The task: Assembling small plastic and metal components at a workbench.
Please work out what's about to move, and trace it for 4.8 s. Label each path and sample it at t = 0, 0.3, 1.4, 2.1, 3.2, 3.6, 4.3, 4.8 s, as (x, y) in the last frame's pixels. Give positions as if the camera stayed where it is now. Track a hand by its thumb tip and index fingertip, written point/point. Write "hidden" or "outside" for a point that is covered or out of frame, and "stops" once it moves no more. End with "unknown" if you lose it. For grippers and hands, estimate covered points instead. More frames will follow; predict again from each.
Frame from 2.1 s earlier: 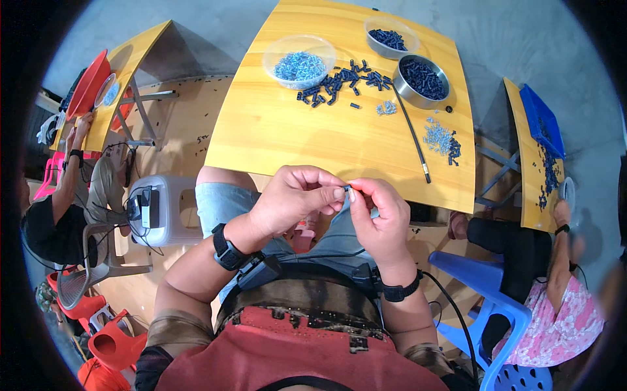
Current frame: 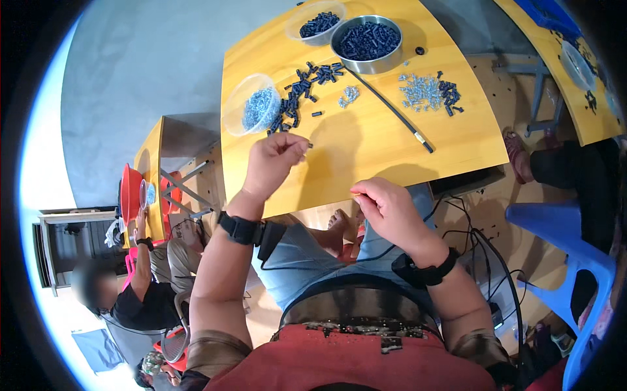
small dark blue plastic sleeve: (310, 146) (322, 169) (343, 198) (322, 195) (387, 163) (459, 118) hidden hidden
tiny metal insert: hidden hidden hidden hidden (333, 193) (299, 164) stops
left hand: (301, 146)/(299, 149) (309, 168)/(316, 172) (329, 194)/(338, 190) (310, 200)/(317, 192) (320, 197)/(330, 195) (293, 169)/(297, 166) unknown
right hand: (359, 201)/(356, 193) (359, 192)/(355, 182) (354, 206)/(351, 197) (345, 214)/(343, 200) (395, 168)/(394, 164) (465, 119)/(466, 117) (457, 98)/(458, 96) (451, 98)/(453, 97)

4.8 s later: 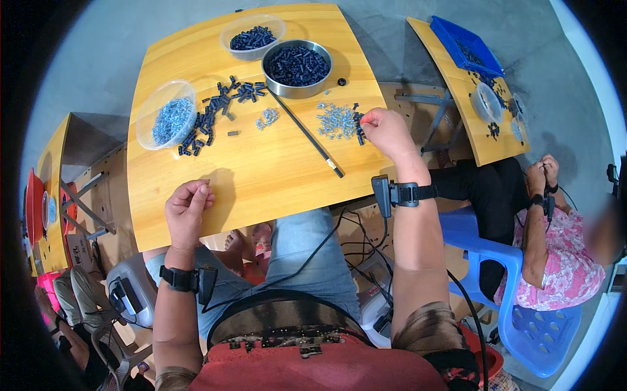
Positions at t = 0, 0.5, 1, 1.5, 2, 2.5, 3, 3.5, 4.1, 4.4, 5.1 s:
small dark plastic plug: (361, 141) (361, 141) (361, 141) (361, 141) (361, 141) (359, 141) hidden hidden hidden hidden (257, 158)
right hand: (362, 127)/(363, 126) (372, 139)/(371, 138) (367, 138)/(366, 136) (376, 141)/(376, 139) (366, 146)/(366, 143) (360, 146)/(360, 142) (350, 148)/(349, 146) (255, 168)/(255, 164) (261, 159)/(259, 154) (261, 165)/(258, 160) (256, 140)/(256, 129)

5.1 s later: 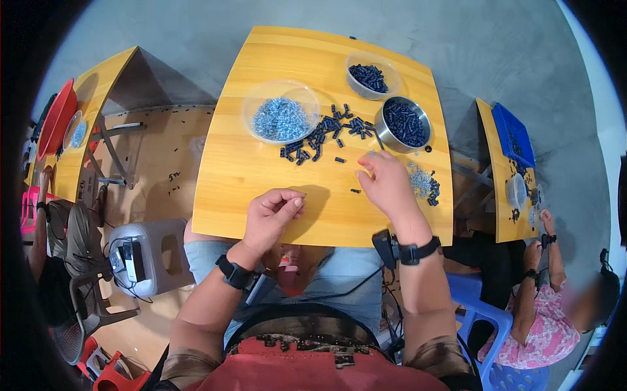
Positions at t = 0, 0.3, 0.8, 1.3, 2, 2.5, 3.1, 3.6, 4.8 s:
small dark blue plastic sleeve: hidden hidden hidden hidden (351, 123) (317, 201) (319, 225) (312, 241) (312, 254)
left hand: (297, 203)/(300, 199) (294, 203)/(298, 199) (295, 204)/(300, 201) (294, 204)/(299, 200) (289, 205)/(295, 200) (292, 201)/(297, 196) (308, 228)/(313, 219) (299, 238)/(304, 236) (298, 248)/(308, 250)
right hand: (359, 174)/(361, 165) (349, 149)/(351, 145) (359, 134)/(357, 132) (359, 135)/(359, 135) (359, 138)/(357, 139) (318, 207)/(319, 202) (319, 237)/(321, 221) (317, 251)/(311, 236) (313, 263)/(311, 249)

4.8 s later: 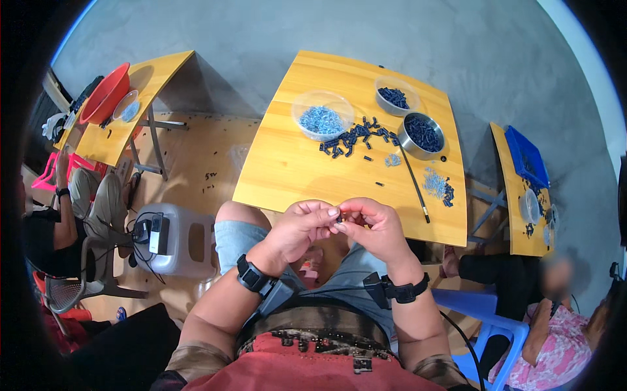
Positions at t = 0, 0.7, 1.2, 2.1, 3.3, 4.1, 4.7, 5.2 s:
small dark plastic plug: (379, 184) (379, 184) (379, 184) (379, 186) (347, 207) hidden hidden hidden
small dark blue plastic sleeve: (340, 218) (334, 206) (336, 209) (331, 196) (328, 210) (333, 179) (329, 177) (321, 175)
left hand: (328, 210)/(337, 215) (322, 210)/(328, 213) (325, 211)/(331, 212) (326, 201)/(328, 198) (320, 217)/(328, 211) (328, 182)/(330, 181) (323, 180)/(327, 177) (318, 178)/(321, 177)
right hand: (340, 227)/(339, 212) (338, 214)/(337, 202) (337, 219)/(340, 207) (379, 190)/(380, 188) (350, 214)/(348, 206) (376, 183)/(377, 182) (363, 167)/(362, 162) (338, 160)/(338, 162)

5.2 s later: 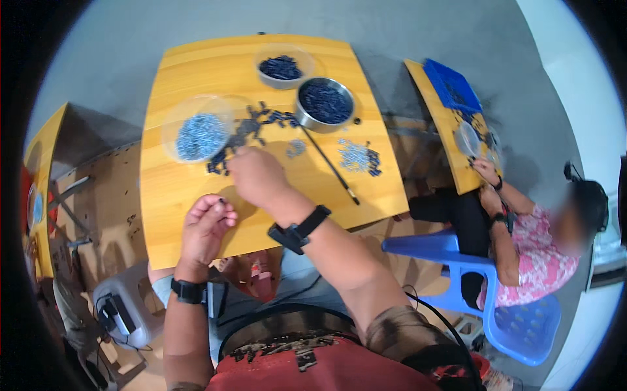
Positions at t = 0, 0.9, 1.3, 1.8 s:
right hand: (235, 172)/(237, 174) (256, 200)/(257, 198) (302, 156)/(303, 152) (283, 130)/(285, 128)

